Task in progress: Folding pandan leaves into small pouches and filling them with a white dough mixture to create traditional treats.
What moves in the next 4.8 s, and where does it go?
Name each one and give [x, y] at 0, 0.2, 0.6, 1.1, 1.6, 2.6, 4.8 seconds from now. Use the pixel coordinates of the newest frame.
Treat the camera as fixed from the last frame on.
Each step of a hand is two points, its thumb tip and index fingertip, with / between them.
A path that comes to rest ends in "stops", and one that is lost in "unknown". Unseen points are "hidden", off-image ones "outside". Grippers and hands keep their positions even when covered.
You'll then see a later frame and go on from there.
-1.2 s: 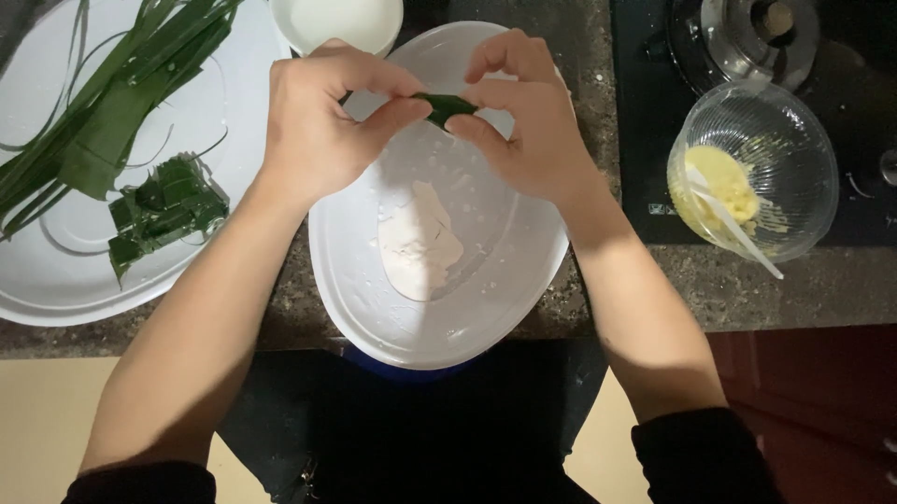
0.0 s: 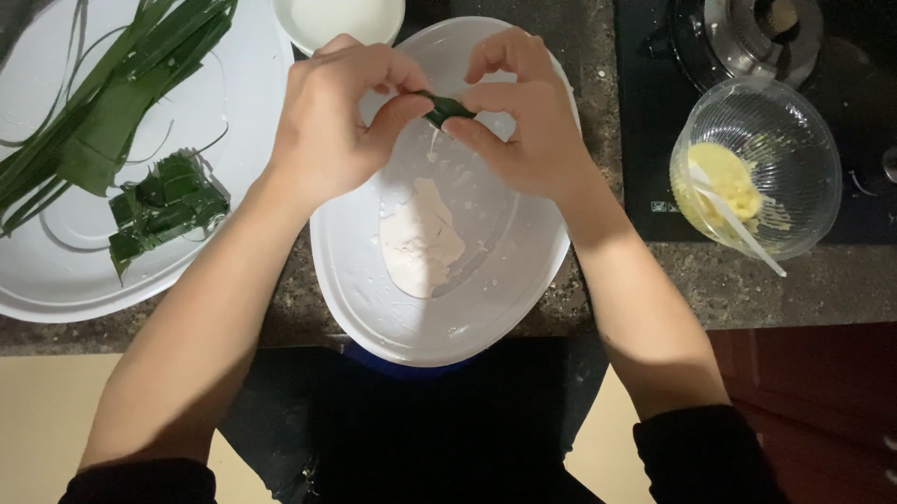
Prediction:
small folded green pandan leaf piece: [446, 108] [444, 108] [433, 110] [438, 112] [439, 117] [452, 116] [541, 20]
left hand: [413, 99]/[417, 98] [408, 99]/[414, 98] [414, 118]/[429, 100] [404, 106]/[428, 103] [423, 121]/[423, 104] [425, 94]/[427, 76] outside
right hand: [446, 120]/[454, 118] [445, 120]/[457, 116] [435, 119]/[440, 119] [439, 122]/[441, 116] [439, 123]/[453, 120] [449, 120]/[456, 123] [541, 34]/[558, 95]

